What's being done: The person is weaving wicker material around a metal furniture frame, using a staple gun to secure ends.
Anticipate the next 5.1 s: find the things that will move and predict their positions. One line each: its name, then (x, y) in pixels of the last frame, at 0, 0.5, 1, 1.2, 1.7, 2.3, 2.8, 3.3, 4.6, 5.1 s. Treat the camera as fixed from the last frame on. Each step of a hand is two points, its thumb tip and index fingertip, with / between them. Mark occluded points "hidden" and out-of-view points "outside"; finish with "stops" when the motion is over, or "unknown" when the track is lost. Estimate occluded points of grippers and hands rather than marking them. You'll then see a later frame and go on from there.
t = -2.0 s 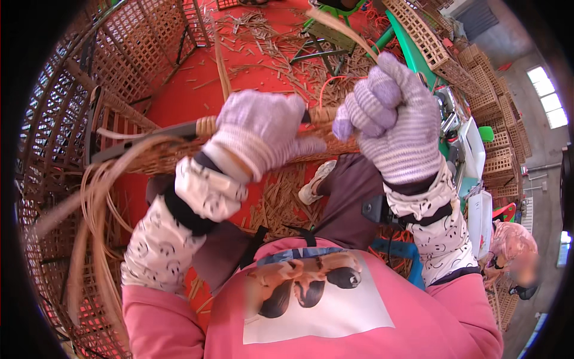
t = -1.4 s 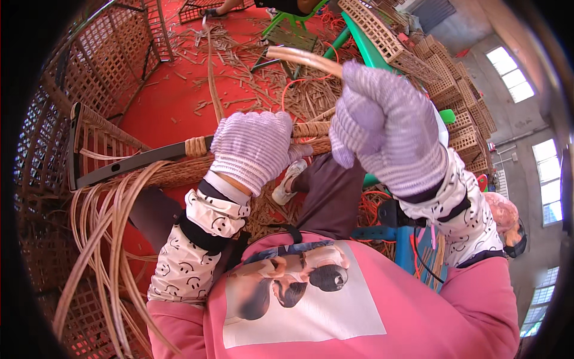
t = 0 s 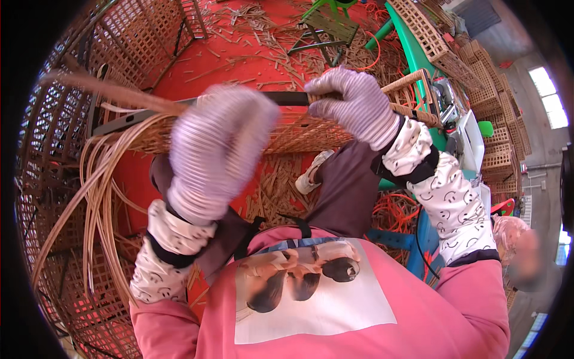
wicker-covered metal furniture frame: (278, 126) (261, 126) (284, 134) (279, 133) (276, 138) (262, 137) (271, 141) (237, 143) (253, 139) (278, 128)
tan wicker strip: (135, 97) (302, 139) (301, 101) (301, 96) (320, 66) (298, 145) (294, 110) (278, 108) (297, 134) (295, 127)
left hand: (268, 106)/(265, 99) (333, 150)/(323, 147) (309, 82)/(301, 70) (311, 80)/(295, 69) (312, 75)/(298, 59) (321, 161)/(310, 153) (303, 96)/(279, 96) (282, 170)/(268, 137) (291, 151)/(286, 177) (289, 138)/(285, 115)
right hand: (310, 112)/(310, 91) (310, 112)/(306, 93) (313, 135)/(325, 102) (326, 112)/(318, 97) (304, 132)/(304, 104) (309, 137)/(298, 107) (300, 140)/(307, 105) (300, 143)/(295, 117) (294, 141)/(298, 115) (290, 144)/(304, 121)

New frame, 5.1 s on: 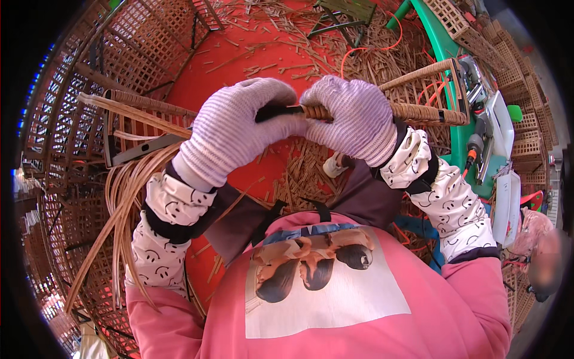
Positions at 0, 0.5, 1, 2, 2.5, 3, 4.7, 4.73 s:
wicker-covered metal furniture frame: (283, 112) (301, 108) (331, 118) (313, 128) (313, 127) (307, 128) (354, 118) (350, 118)
gray pneumatic staple gun: (480, 136) (480, 136) (480, 136) (532, 129) (454, 153) (435, 140) (480, 142) (480, 142)
left hand: (293, 121)/(287, 98) (304, 129)/(302, 112) (293, 110)/(288, 111) (310, 120)/(305, 123) (315, 114)/(309, 115) (320, 112)/(313, 113) (258, 118)/(289, 88) (257, 115)/(288, 86)
right hand: (298, 127)/(311, 103) (301, 137)/(313, 110) (389, 102)/(401, 77) (538, 155)/(526, 133) (440, 180)/(440, 130) (418, 189)/(424, 155) (461, 241)/(470, 240) (461, 242)/(468, 241)

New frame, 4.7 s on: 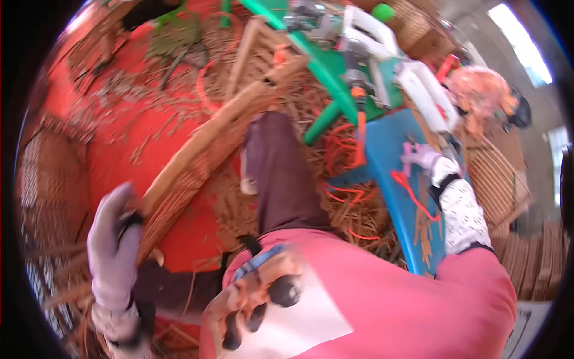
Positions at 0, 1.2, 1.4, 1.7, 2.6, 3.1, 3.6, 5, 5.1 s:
wicker-covered metal furniture frame: (193, 166) (143, 229) (143, 229) (134, 235) (150, 207) (147, 216) (160, 217) (151, 215) (149, 215)
pink-handled cutters: (408, 157) (176, 171) (283, 70) (416, 133) (415, 154) (414, 173) stops
tan wicker strip: hidden hidden hidden hidden (113, 172) (72, 208) (63, 169) (59, 140) (61, 133)
left hand: (129, 229)/(129, 190) (127, 222)/(131, 197) (85, 225)/(79, 202) (114, 275)/(101, 273) (139, 197)/(114, 187) (173, 207)/(137, 199) (185, 194)/(151, 202) (172, 185)/(143, 189) (171, 185)/(138, 178)
right hand: (405, 159)/(412, 151) (200, 168)/(180, 143) (298, 93)/(279, 53) (404, 138)/(411, 127) (83, 134)/(88, 154) (92, 199)/(120, 219) (80, 155)/(103, 177) (86, 170)/(94, 158) (92, 166)/(101, 158)

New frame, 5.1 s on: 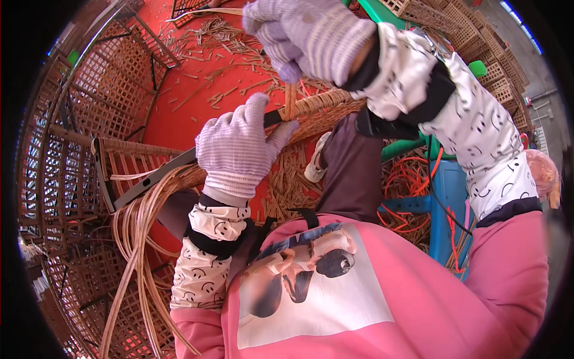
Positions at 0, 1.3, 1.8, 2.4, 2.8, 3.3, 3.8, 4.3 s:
wicker-covered metal furniture frame: (242, 144) (240, 117) (234, 121) (263, 125) (251, 129) (233, 137) (265, 137) (257, 134)
tan wicker strip: (235, 13) (271, 75) (274, 81) (264, 83) (257, 85) (232, 95) (271, 101) (247, 84)
left hand: (290, 126)/(264, 103) (262, 129)/(256, 109) (284, 127)/(279, 121) (273, 71)/(264, 67) (263, 59)/(245, 53) (286, 133)/(263, 111) (270, 108)/(236, 108) (248, 71)/(228, 71)
right hand: (252, 60)/(260, 61) (269, 77)/(265, 68) (275, 85)/(268, 71) (273, 96)/(267, 72) (269, 114)/(264, 91) (274, 113)/(265, 96) (278, 124)/(272, 94) (271, 121)/(270, 104)

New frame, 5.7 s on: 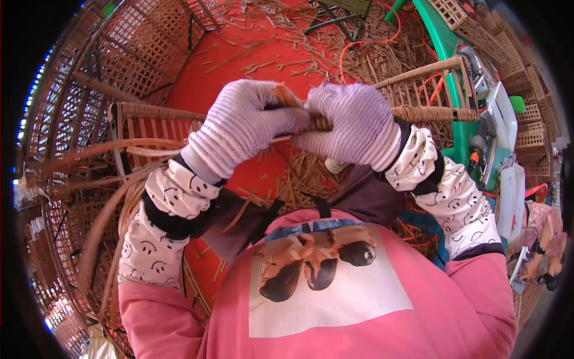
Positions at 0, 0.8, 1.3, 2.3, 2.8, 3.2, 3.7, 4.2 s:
wicker-covered metal furniture frame: (287, 121) (318, 129) (305, 132) (310, 135) (290, 120) (316, 102) (349, 109) (300, 114)
gray pneumatic staple gun: (480, 135) (484, 128) (530, 132) (259, 166) (425, 147) (499, 146) (484, 141) (484, 141)
pink-handled cutters: hidden hidden (478, 244) (478, 244) (478, 244) (478, 244) (478, 244) (493, 216)
tan wicker strip: (285, 95) (286, 107) (297, 91) hidden hidden (279, 84) (277, 82) (274, 81)
left hand: (301, 119)/(301, 116) (308, 134)/(304, 138) (314, 122)/(308, 122) (326, 118)/(314, 117) (319, 109)/(310, 98) (282, 122)/(294, 85) (256, 117)/(300, 92) (283, 93)/(296, 90)
right hand: (296, 142)/(313, 114) (474, 125)/(482, 134) (537, 164)/(531, 136) (424, 227)/(407, 171) (490, 182)/(487, 175) (485, 160)/(489, 158) (488, 212)/(504, 196) (487, 220)/(497, 208)

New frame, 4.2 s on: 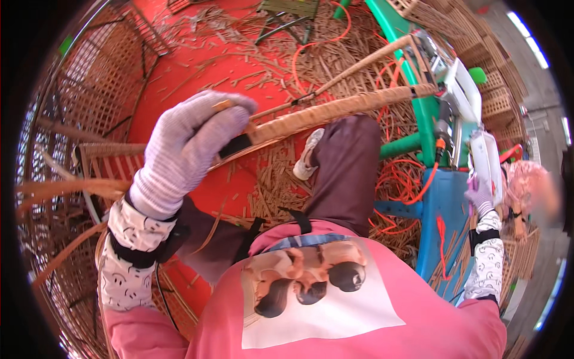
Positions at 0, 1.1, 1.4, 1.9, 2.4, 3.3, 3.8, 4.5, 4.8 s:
wicker-covered metal furniture frame: (256, 135) (227, 143) (216, 130) (217, 109) (227, 125) (236, 130) (226, 139) (225, 159) (226, 153)
pink-handled cutters: (472, 188) (312, 87) (456, 133) hidden hidden (458, 232) stops
tan wicker strip: (224, 106) (233, 90) hidden hidden hidden hidden hidden hidden hidden
tan wicker strip: hidden hidden hidden hidden hidden (276, 3) (213, 50) (195, 32) (188, 46)
left hand: (235, 117)/(248, 110) (211, 74)/(225, 70) (187, 84)/(190, 80) (130, 128)/(127, 114) (210, 73)/(225, 35) (230, 125)/(198, 105) (274, 134)/(231, 109) (269, 144)/(253, 106) (274, 133)/(245, 121)
right hand: (466, 194)/(474, 180) (325, 104)/(317, 74) (450, 140)/(461, 119) (450, 142)/(461, 129) (204, 75)/(208, 56) (296, 27)/(275, 66) (290, 39)/(313, 89) (214, 15)/(237, 37) (236, 28)/(291, 73)

